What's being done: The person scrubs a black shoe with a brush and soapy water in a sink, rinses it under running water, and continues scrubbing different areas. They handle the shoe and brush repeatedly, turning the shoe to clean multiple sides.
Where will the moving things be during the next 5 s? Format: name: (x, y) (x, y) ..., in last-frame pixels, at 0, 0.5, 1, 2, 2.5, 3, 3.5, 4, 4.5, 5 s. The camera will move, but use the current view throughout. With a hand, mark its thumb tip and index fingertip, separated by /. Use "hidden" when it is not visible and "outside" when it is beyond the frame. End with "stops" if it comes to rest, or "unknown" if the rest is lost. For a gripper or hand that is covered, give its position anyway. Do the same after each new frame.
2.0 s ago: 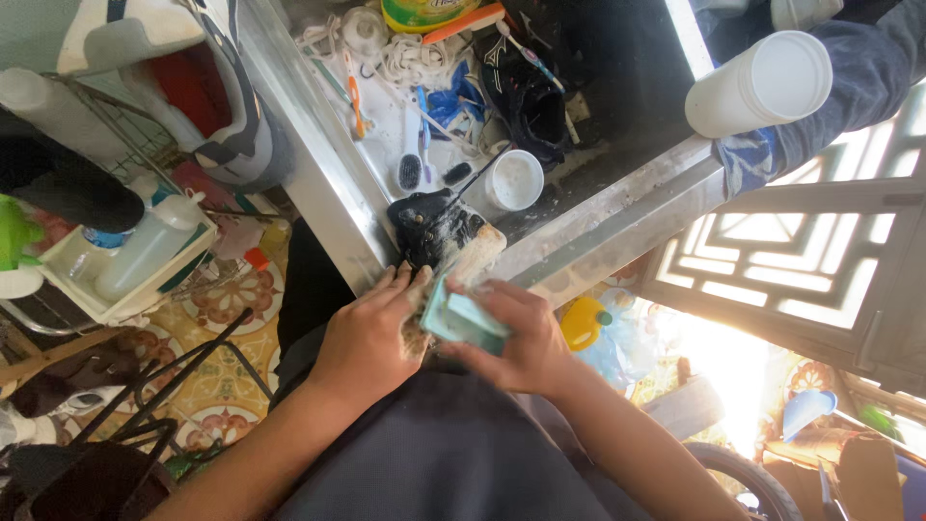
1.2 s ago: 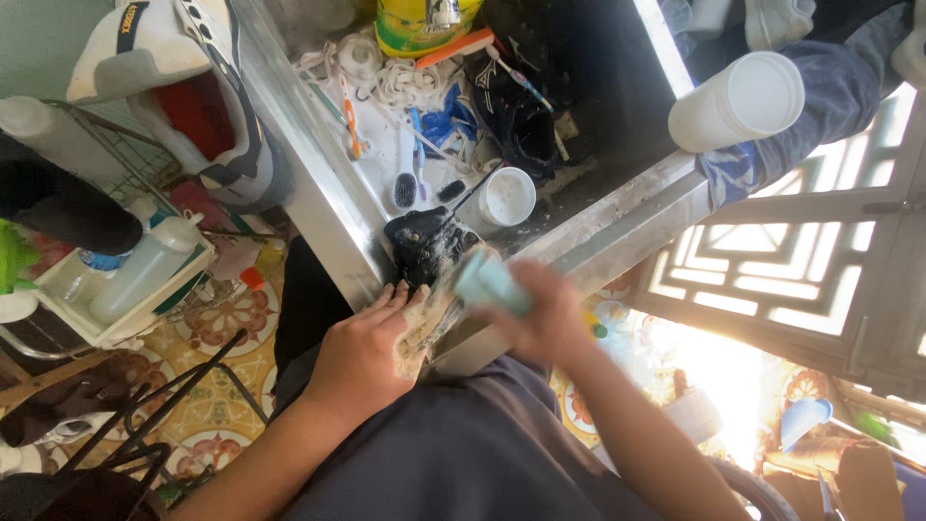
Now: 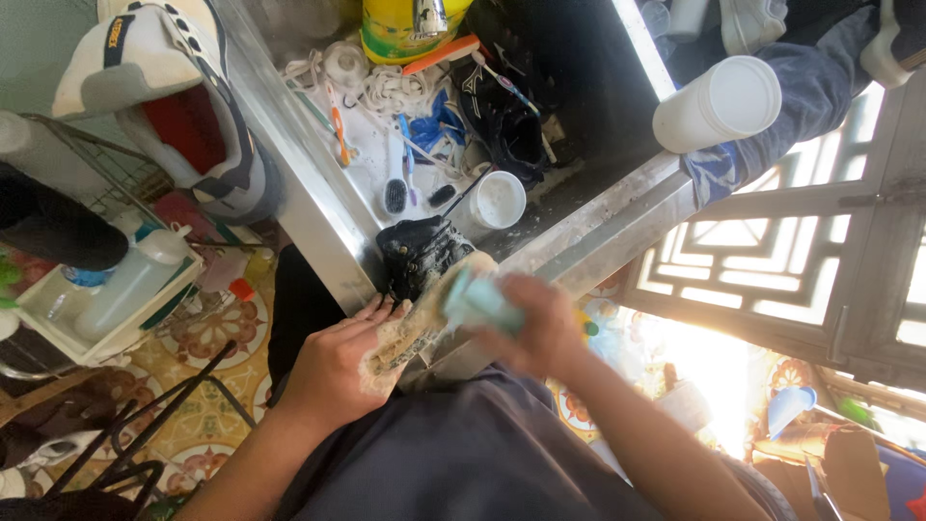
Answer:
black shoe with beige sole: (427, 289) (427, 291) (426, 286) (426, 289) (426, 281) (426, 282) (424, 284) (406, 282) (380, 275) (493, 272)
teal scrub brush: (482, 304) (523, 261) (492, 291) (509, 274) (509, 271) (482, 302) (501, 281) (567, 286) (575, 285) (573, 317)
left hand: (399, 359)/(405, 309) (399, 365)/(403, 311) (398, 363)/(403, 306) (401, 363)/(401, 313) (405, 363)/(407, 307) (404, 359)/(406, 307) (403, 361)/(407, 309) (314, 326)/(362, 282) (443, 309)/(477, 239) (513, 329)/(537, 250)
right hand: (485, 319)/(500, 275) (499, 293)/(511, 263) (486, 311)/(496, 277) (490, 301)/(512, 270) (489, 303)/(507, 286) (476, 313)/(490, 275) (484, 309)/(498, 274) (591, 274)/(572, 253) (613, 286)/(572, 256) (554, 348)/(588, 288)

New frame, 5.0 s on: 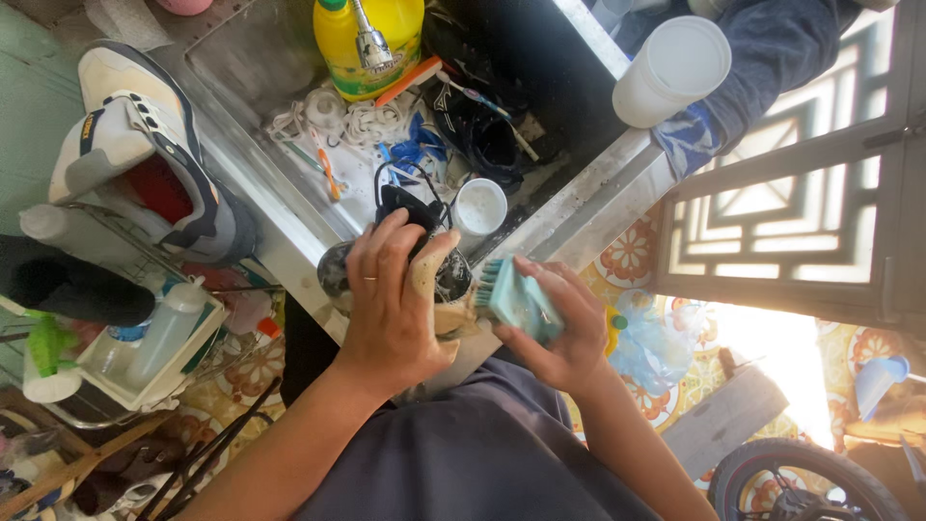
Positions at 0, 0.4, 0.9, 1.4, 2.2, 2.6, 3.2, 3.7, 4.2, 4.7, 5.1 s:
black shoe with beige sole: (420, 268) (395, 261) (409, 262) (411, 262) (438, 273) (418, 280) (416, 272) (412, 279) (373, 321) (364, 325) (365, 324)
teal scrub brush: (517, 298) (500, 324) (531, 295) (535, 293) (530, 293) (438, 367) (436, 351) (450, 333) (456, 295) (436, 322) (462, 279)
left hand: (456, 319)/(448, 240) (485, 305)/(466, 247) (486, 306)/(475, 240) (487, 299)/(476, 232) (473, 305)/(467, 266) (455, 362)/(407, 296) (433, 334)/(400, 287) (438, 347)/(400, 305) (399, 381)/(358, 330) (378, 395)/(349, 341) (371, 397)/(343, 343)
right hand: (504, 331)/(524, 267) (487, 342)/(518, 291) (504, 318)/(528, 265) (508, 326)/(528, 272) (514, 314)/(539, 281) (441, 378)/(447, 324) (439, 368)/(434, 308) (442, 355)/(446, 299) (439, 328)/(441, 270) (441, 331)/(432, 284) (454, 299)/(450, 256)

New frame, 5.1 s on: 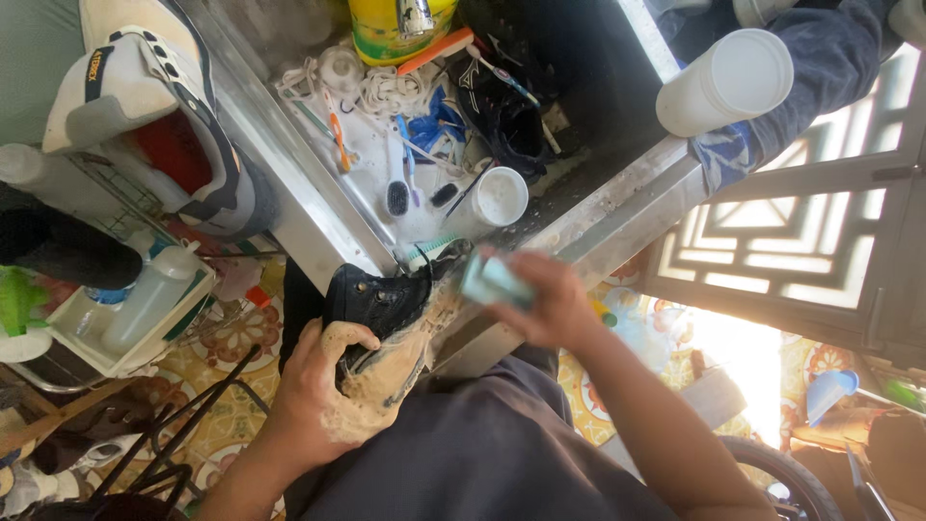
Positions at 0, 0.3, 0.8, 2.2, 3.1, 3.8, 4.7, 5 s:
black shoe with beige sole: (394, 321) (391, 318) (394, 315) (419, 311) (417, 315) (433, 292) (405, 248) (405, 242)
teal scrub brush: (496, 282) (501, 265) (473, 309) (507, 272) (480, 321) (485, 326) hidden hidden
left hand: (393, 400)/(371, 341) (389, 395)/(362, 339) (386, 395)/(365, 339) (420, 393)/(401, 334) (425, 396)/(407, 342) (444, 359)/(427, 315) (406, 271)/(368, 248) (406, 277)/(374, 251)
right hand: (486, 302)/(485, 257) (485, 296)/(491, 250) (480, 317)/(476, 266) (489, 310)/(496, 256) (476, 342)/(491, 299) (465, 354)/(469, 302) outside outside

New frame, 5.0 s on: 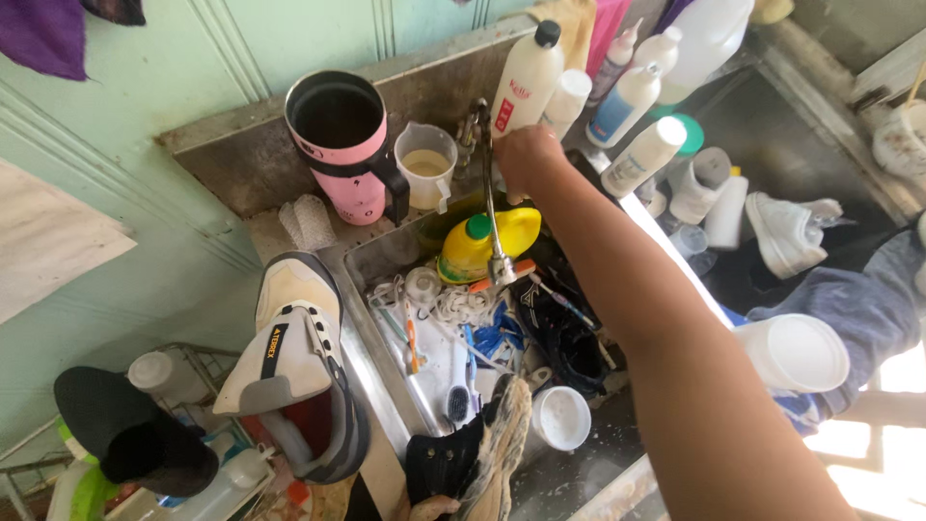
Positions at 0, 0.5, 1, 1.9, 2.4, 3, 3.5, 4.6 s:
black shoe with beige sole: (470, 456) (469, 472) (479, 472) (486, 351) (484, 318) (484, 319) (474, 344) (498, 359)
teal scrub brush: hidden (509, 343) (491, 328) (588, 301) (598, 296) (605, 294) (596, 287) (571, 253)
left hand: (470, 495)/(441, 465) outside/(446, 496) outside/(464, 494) (506, 365)/(468, 343) (499, 323)/(464, 301) (469, 319)/(454, 318) (462, 355)/(444, 348) (470, 390)/(452, 361)
right hand: (522, 202)/(509, 157) (511, 326)/(506, 317) (505, 306)/(482, 308) (597, 283)/(592, 275) (610, 277)/(603, 267) (615, 274)/(605, 269) (604, 273)/(590, 268) (575, 244)/(570, 227)

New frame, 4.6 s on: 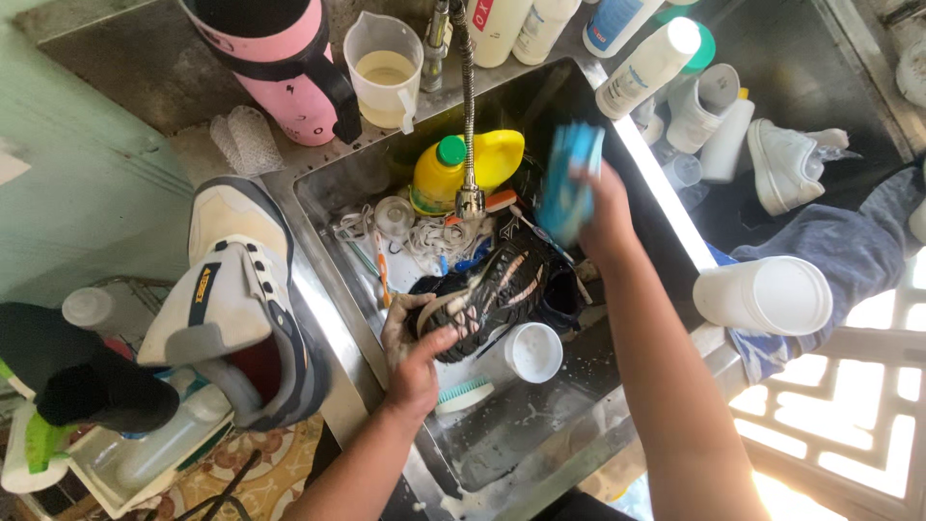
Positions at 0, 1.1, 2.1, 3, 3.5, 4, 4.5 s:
black shoe with beige sole: (482, 300) (469, 492) (476, 461) (480, 469) (481, 509) (472, 510) (469, 504)
teal scrub brush: (570, 182) (599, 405) outside (534, 488) (533, 519) (583, 459) (575, 459)
left hand: (450, 333)/(431, 301) outside outside/(466, 516) outside/(468, 520) outside outside outside
right hand: (576, 172)/(571, 151) (587, 441)/(623, 382) outside/(518, 505) (529, 508)/(538, 466) outside/(552, 480) (554, 496)/(568, 458) (551, 487)/(562, 450)

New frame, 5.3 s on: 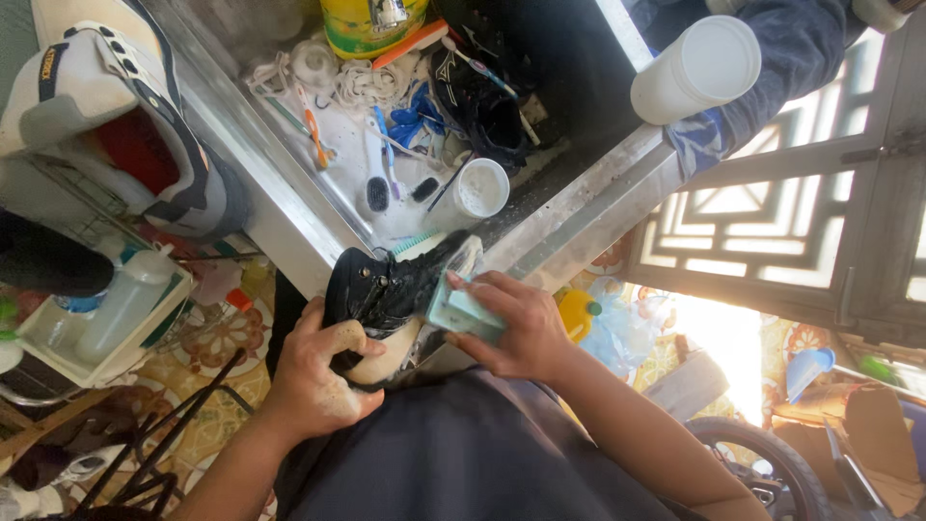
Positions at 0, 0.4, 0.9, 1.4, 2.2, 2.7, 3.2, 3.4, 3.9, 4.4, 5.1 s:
black shoe with beige sole: (395, 304) (390, 299) (394, 297) (416, 264) (424, 259) (410, 267) (397, 250) (386, 239) (450, 263) (458, 271) (467, 262)
teal scrub brush: (464, 308) (478, 271) (449, 322) (447, 339) (443, 352) (532, 209) (535, 203) (536, 200) (539, 195) (545, 241) (507, 281)
left hand: (381, 386)/(374, 349) (390, 384)/(382, 343) (396, 382)/(387, 341) (442, 334)/(409, 274) (432, 336)/(413, 267) (429, 343)/(407, 290) (428, 305)/(379, 285) (436, 293)/(378, 274) (491, 257)/(459, 205) (517, 216)/(517, 194) (515, 204)/(516, 186)
right hand: (469, 312)/(473, 266) (462, 302)/(475, 261) (460, 323)/(460, 283) (447, 353)/(457, 310) (451, 357)/(445, 310) (516, 226)/(534, 194) (475, 206)/(474, 191) (469, 217)/(471, 194) (533, 213)/(549, 169) (529, 269)/(551, 220) (509, 296)/(521, 257)

